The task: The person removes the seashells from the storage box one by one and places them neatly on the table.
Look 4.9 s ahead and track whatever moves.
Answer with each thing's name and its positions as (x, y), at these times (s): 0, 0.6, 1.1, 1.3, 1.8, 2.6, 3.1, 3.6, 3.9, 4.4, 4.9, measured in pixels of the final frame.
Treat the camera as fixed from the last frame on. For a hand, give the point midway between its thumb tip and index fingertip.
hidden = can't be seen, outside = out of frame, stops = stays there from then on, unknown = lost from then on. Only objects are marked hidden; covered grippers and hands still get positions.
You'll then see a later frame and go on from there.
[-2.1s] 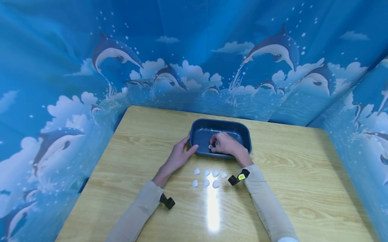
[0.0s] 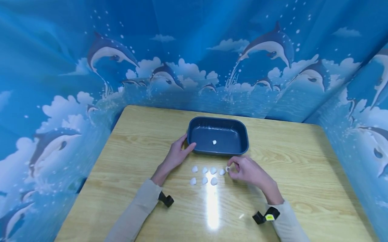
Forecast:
right hand: (229, 171) (230, 174) (230, 173) (230, 171) (227, 154) (215, 143) (213, 144) (215, 142) (218, 140) stops

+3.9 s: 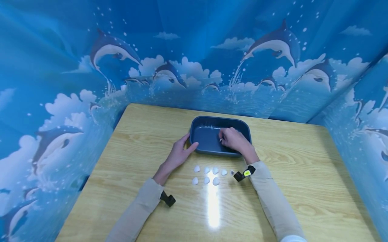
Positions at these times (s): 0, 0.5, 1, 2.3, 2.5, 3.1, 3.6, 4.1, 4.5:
small white seashell: (221, 140) (222, 143) (222, 142) (222, 142) (222, 142) (221, 142) (222, 141) (225, 142) (231, 142)
right hand: (221, 140) (221, 143) (221, 142) (222, 143) (221, 143) (221, 143) (222, 141) (226, 142) (232, 144)

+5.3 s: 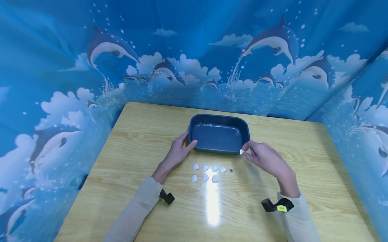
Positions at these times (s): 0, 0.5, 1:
small white seashell: (241, 152) (239, 170) (237, 171)
right hand: (243, 154) (240, 172) (237, 172)

